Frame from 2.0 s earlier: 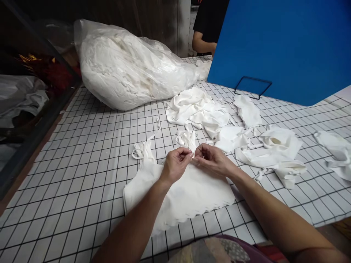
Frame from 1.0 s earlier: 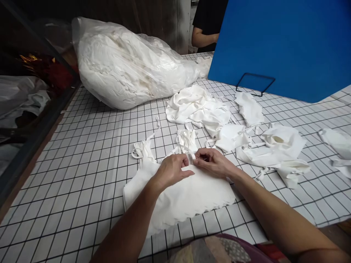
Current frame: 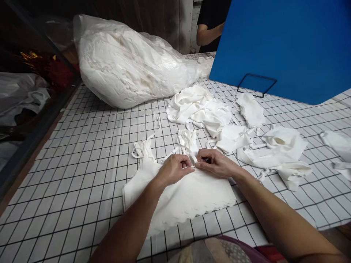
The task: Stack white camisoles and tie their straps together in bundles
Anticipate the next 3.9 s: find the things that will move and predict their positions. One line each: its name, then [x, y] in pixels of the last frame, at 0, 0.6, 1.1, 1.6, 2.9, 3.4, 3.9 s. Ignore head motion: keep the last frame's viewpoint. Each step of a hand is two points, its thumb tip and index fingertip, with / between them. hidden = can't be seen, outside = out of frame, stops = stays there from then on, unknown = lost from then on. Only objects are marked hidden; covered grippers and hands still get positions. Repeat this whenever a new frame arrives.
white scalloped camisole: [184, 191] [183, 192] [184, 196] [180, 192] [182, 190] [175, 201] [181, 194]
left hand: [194, 170]/[190, 171] [194, 170]/[190, 171] [197, 169]/[187, 171] [200, 190]/[201, 175] [169, 191]/[171, 172] stops
right hand: [197, 165]/[204, 167] [196, 166]/[202, 167] [191, 165]/[195, 166] [190, 160]/[193, 161] [169, 131]/[166, 125] [151, 160]/[155, 161] [153, 132]/[153, 132]

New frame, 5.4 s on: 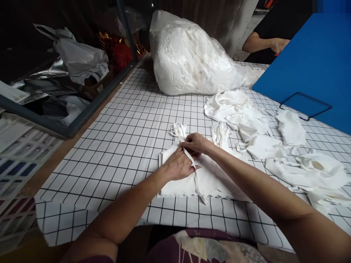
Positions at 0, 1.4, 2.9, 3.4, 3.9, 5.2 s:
white scalloped camisole: [204, 178] [201, 173] [199, 173] stops
left hand: [200, 166]/[197, 159] [194, 149]/[186, 130] [187, 145]/[186, 139] [187, 146]/[184, 141] [185, 147]/[183, 141] [188, 159]/[181, 160]
right hand: [178, 145]/[186, 146] [190, 131]/[186, 127] [189, 138]/[187, 132] [190, 133]/[190, 133] [190, 132]/[191, 127] [187, 153]/[187, 154]

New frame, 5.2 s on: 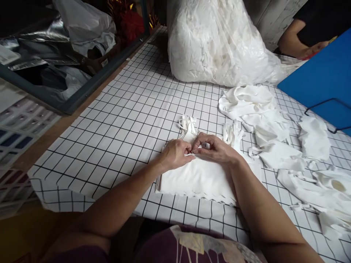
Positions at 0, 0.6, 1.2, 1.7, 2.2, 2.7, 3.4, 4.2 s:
white scalloped camisole: [202, 175] [201, 176] [201, 176] [201, 177] [201, 177] [201, 177] [212, 175] [220, 182]
left hand: [194, 157]/[186, 157] [193, 157]/[185, 157] [193, 157]/[187, 157] [194, 157]/[190, 158] [195, 158]/[192, 156] [197, 157]/[192, 157] [195, 158]/[191, 157] [201, 156]/[206, 144]
right hand: [195, 151]/[194, 152] [194, 153]/[193, 153] [197, 153]/[195, 154] [196, 153]/[197, 155] [197, 152]/[197, 155] [197, 153]/[197, 156] [199, 114]/[194, 114] [219, 140]/[217, 127]

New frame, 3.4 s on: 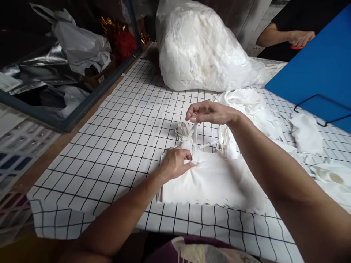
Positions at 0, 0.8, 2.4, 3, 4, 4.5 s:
white scalloped camisole: [210, 180] outside stops
white scalloped camisole: [286, 150] [286, 150] [307, 195] [248, 198] [301, 232] outside
left hand: [193, 164]/[190, 163] [199, 161]/[203, 149] [309, 197]/[290, 190] [230, 196]/[223, 174] [252, 208]/[234, 205] [277, 243]/[234, 229]
right hand: [192, 121]/[188, 121] [215, 144]/[211, 132] outside [320, 196]/[307, 194] outside outside

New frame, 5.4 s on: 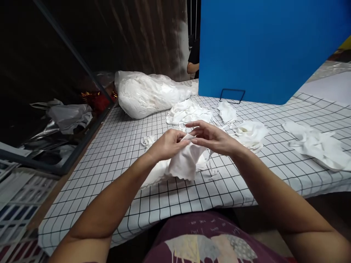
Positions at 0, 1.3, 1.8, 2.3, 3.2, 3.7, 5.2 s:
white scalloped camisole: [188, 157] [192, 138] [173, 110] [122, 68] [167, 157] [168, 161] [171, 163]
left hand: [195, 141]/[187, 149] [178, 156]/[180, 155] [102, 123]/[101, 119] [75, 60]/[65, 54] [136, 182]/[139, 180] [136, 188]/[141, 185] [192, 146]/[190, 140]
right hand: [194, 142]/[185, 127] [190, 92]/[194, 93] unknown

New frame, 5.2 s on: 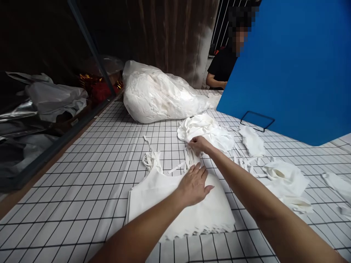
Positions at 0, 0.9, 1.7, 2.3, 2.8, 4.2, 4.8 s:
left hand: [215, 186]/[209, 171] [213, 186]/[210, 172] [215, 186]/[209, 172] [208, 175]/[209, 167] [191, 164]/[198, 158] [194, 163]/[197, 165] [198, 165]/[198, 168]
right hand: [185, 143]/[192, 145] [200, 164]/[209, 170] [234, 193]/[235, 205] [212, 148]/[207, 149] [195, 140]/[197, 140] [198, 163]/[197, 162] [200, 161]/[202, 166]

